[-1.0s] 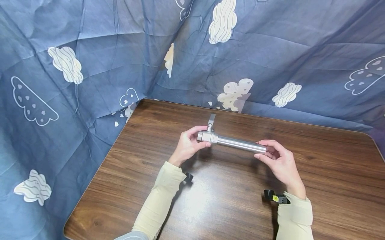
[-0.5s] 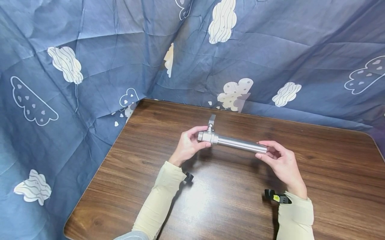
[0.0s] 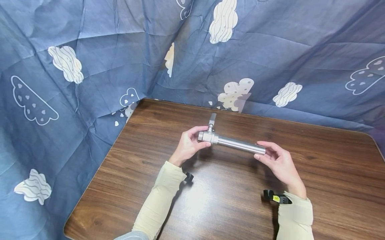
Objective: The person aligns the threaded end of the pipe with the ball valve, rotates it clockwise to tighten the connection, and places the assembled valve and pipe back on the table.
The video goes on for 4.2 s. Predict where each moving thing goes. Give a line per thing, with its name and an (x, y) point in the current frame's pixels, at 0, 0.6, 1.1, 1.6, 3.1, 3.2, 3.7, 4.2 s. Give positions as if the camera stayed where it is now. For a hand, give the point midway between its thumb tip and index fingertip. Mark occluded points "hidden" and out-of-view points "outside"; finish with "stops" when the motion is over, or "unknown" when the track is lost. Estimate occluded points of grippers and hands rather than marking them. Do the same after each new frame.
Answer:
steel pipe with ball valve: (231, 143) (232, 144) (232, 145) (230, 149) (230, 155) (230, 154) (231, 155) hidden
left hand: (215, 137) (216, 138) (216, 142) (217, 145) stops
right hand: (263, 150) (260, 150) (260, 150) (257, 154) (254, 158) stops

